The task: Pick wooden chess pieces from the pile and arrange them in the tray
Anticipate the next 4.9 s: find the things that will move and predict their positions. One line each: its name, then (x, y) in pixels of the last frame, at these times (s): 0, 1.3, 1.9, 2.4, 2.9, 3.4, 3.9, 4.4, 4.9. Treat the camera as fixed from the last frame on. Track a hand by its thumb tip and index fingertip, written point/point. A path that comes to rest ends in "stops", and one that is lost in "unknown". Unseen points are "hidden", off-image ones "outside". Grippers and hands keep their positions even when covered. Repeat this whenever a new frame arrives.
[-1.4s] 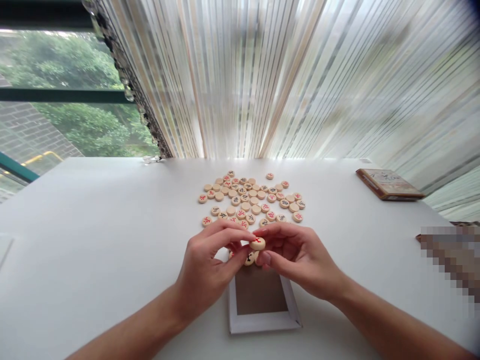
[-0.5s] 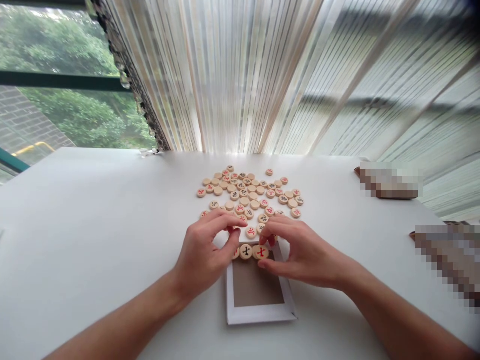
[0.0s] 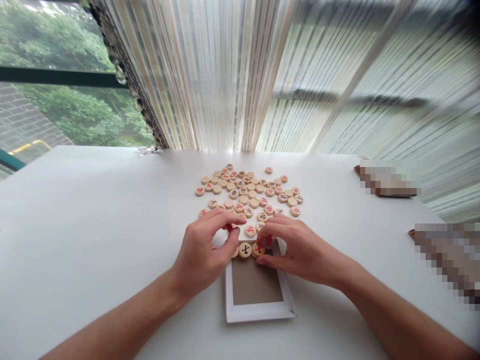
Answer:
left hand: (236, 228)/(246, 224) (195, 185)/(198, 202) (201, 190)/(203, 201) (207, 193)/(206, 206) (207, 195)/(206, 205) (208, 195)/(208, 207) (209, 196)/(209, 207) (209, 196)/(208, 205) (208, 195)/(207, 204)
right hand: (261, 258)/(264, 250) (307, 178)/(303, 185) (302, 181)/(303, 180) (302, 181)/(302, 183) (302, 181)/(304, 178) (303, 183)/(301, 185) stops

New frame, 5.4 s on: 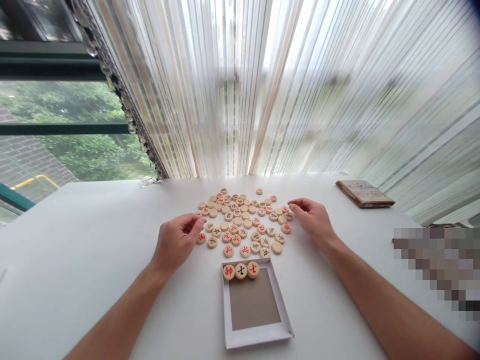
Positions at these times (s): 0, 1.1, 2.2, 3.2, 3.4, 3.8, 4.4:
round wooden chess piece with black character: hidden hidden (247, 253) (246, 251) (248, 252) (252, 260) (254, 262)
left hand: (205, 219)/(204, 227) (211, 226)/(210, 232) (247, 255)/(251, 249) (248, 258)/(250, 239) (250, 262)/(251, 242) (251, 270)/(262, 257) (249, 268)/(259, 257)
right hand: (290, 204)/(287, 206) (270, 220)/(273, 216) (249, 262)/(248, 252) (248, 258)/(245, 242) (246, 268)/(245, 247) (245, 276)/(253, 264) (245, 280)/(251, 267)

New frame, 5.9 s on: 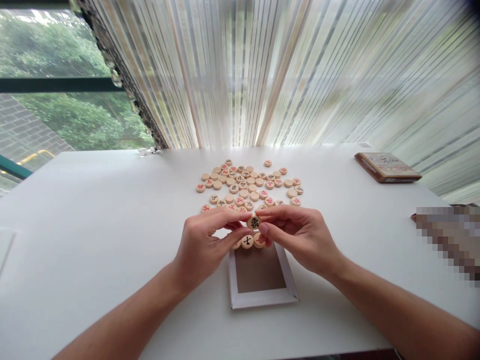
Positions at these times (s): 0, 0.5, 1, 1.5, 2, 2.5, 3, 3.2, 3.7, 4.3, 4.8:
round wooden chess piece with black character: (254, 222) (255, 223) (258, 226) (261, 235) (260, 234) (261, 235) (261, 237) (265, 243) (274, 238) stops
left hand: (251, 232)/(252, 219) (254, 231)/(254, 219) (255, 238)/(259, 218) (260, 242)/(266, 234) (262, 243)/(262, 229) (262, 246)/(262, 229) (252, 235)/(258, 239) (253, 238)/(263, 242) (239, 222)/(249, 220) (240, 223)/(251, 221) (237, 219)/(247, 218)
right hand: (259, 228)/(255, 216) (257, 236)/(253, 218) (258, 226)/(255, 237) (250, 250)/(261, 243) (256, 244)/(262, 241) (256, 247)/(263, 243) (259, 249)/(254, 239) (265, 251)/(264, 243) (278, 244)/(279, 240) (278, 245)/(276, 241) (284, 215)/(286, 219)

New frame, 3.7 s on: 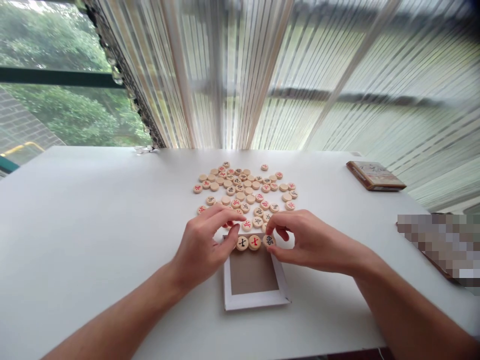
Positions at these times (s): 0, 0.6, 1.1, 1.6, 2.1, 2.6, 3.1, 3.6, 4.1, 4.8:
round wooden chess piece with black character: hidden hidden hidden hidden (266, 182) (275, 174) (253, 222) (262, 221) (256, 231) (256, 234)
left hand: (235, 224)/(245, 223) (236, 225)/(247, 224) (232, 221)/(243, 220) (209, 198)/(214, 197) (208, 198)/(214, 198) (209, 199)/(216, 200) (253, 225)/(256, 219) (265, 225)/(263, 219) (252, 237)/(258, 227) (257, 233)/(261, 224)
right hand: (272, 247)/(273, 242) (272, 248)/(270, 244) (278, 219)/(280, 223) (284, 182)/(280, 182) (261, 180)/(262, 175) (271, 174)/(268, 176) (249, 237)/(254, 222) (266, 225)/(258, 220) (260, 236)/(259, 227) (259, 236)/(256, 230)

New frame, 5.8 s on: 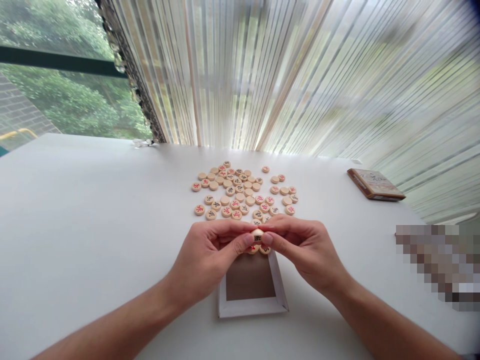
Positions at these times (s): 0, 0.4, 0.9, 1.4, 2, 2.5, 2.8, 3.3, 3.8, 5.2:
round wooden chess piece with black character: (257, 236) (255, 234) (258, 234) (259, 239) (261, 245) (267, 252) (264, 248) (260, 242) (258, 236) (259, 243)
left hand: (261, 239)/(263, 229) (261, 234)/(261, 221) (263, 242)/(264, 222) (259, 253)/(273, 238) (261, 256)/(270, 236) (261, 262)/(274, 245) (266, 265)/(275, 246) (263, 254)/(268, 231) (259, 247)/(263, 225) (260, 254)/(266, 234)
right hand: (260, 239)/(258, 234) (260, 240)/(257, 227) (258, 244)/(254, 230) (253, 259)/(262, 249) (260, 263)/(262, 252) (260, 280)/(269, 258) (260, 272)/(267, 262) (262, 244)/(253, 236) (261, 251)/(259, 230) (257, 255)/(260, 250)

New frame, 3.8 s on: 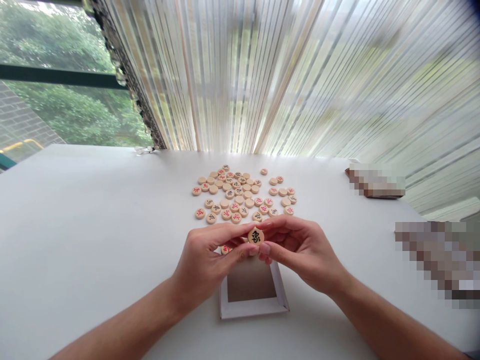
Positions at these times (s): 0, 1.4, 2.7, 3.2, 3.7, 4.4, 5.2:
round wooden chess piece with black character: (256, 237) (258, 244) (262, 253) stops
left hand: (257, 247)/(260, 227) (258, 255)/(264, 235) (264, 261)/(269, 247) (266, 264)/(272, 242) (267, 266)/(272, 247) (267, 263)/(270, 247) (269, 269)/(271, 248)
right hand: (259, 252)/(257, 232) (255, 255)/(259, 251) (250, 274)/(264, 260) (257, 259)/(263, 256) (254, 265)/(266, 259) (255, 272)/(267, 258) (260, 260)/(267, 256)

